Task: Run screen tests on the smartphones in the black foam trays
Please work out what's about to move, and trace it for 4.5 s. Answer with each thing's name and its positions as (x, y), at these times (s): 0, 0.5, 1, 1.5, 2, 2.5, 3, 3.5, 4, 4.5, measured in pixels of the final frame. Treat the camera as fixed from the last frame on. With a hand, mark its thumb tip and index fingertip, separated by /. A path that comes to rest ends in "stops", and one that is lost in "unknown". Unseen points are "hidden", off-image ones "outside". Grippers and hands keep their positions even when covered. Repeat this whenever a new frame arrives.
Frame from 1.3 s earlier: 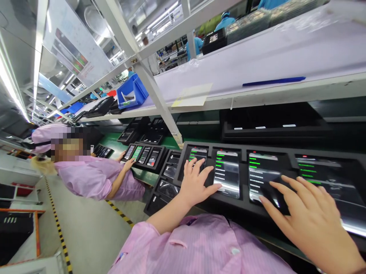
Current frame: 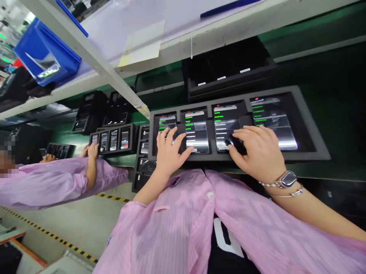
left hand: (192, 147)/(184, 135) (197, 148)/(188, 129) (193, 145)/(185, 126) (166, 144)/(157, 133) (169, 134)/(159, 120) (181, 101)/(178, 102) (199, 91)/(200, 92) (176, 106)/(176, 98) (196, 146)/(188, 131) (179, 112)/(171, 102)
right hand: (231, 145)/(233, 137) (224, 144)/(226, 131) (221, 144)/(226, 124) (258, 156)/(272, 125) (264, 117)/(275, 89) (235, 87)/(248, 96) (217, 88)/(216, 92) (298, 126)/(289, 116) (223, 150)/(226, 136) (219, 151)/(226, 133)

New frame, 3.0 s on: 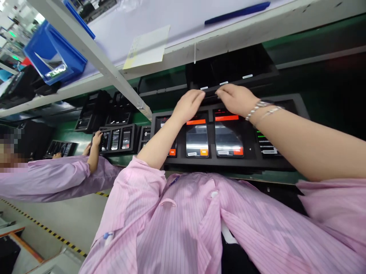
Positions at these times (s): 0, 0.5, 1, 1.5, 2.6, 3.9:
left hand: (201, 95)/(203, 96) (178, 109)/(178, 101) (197, 149)/(189, 134) (180, 115)/(174, 105) (196, 156)/(191, 140) (171, 149)/(162, 138)
right hand: (219, 93)/(218, 97) (297, 135)/(289, 124) (223, 154)/(226, 141) (219, 155)/(226, 137) (220, 154)/(224, 140) (257, 157)/(268, 140)

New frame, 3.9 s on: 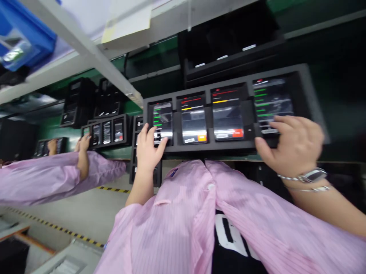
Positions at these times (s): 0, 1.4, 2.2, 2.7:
left hand: (165, 138)/(155, 128) (152, 149)/(146, 136) (191, 148)/(184, 132) (190, 137)/(179, 124)
right hand: (254, 139)/(266, 119) (321, 127)/(311, 124) (260, 142)/(260, 128) (223, 141)/(225, 124)

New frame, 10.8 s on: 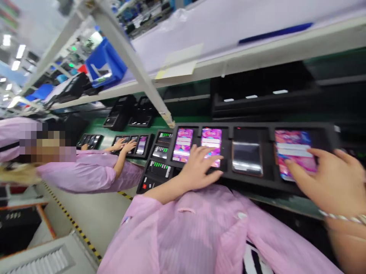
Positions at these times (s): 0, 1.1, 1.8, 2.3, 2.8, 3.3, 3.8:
left hand: (224, 174)/(224, 160) (209, 150)/(202, 131) (207, 160)/(205, 150) (208, 142)/(200, 124) (209, 156)/(202, 140) (211, 157)/(203, 141) (212, 155)/(205, 137)

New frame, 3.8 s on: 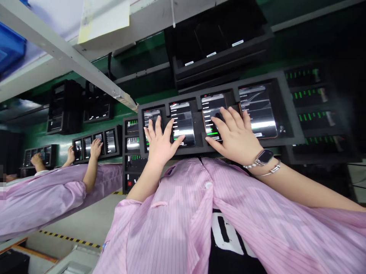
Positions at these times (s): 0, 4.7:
black foam tray with four smartphones: (210, 119) (201, 128)
left hand: (183, 137)/(172, 120) (137, 147)/(138, 139)

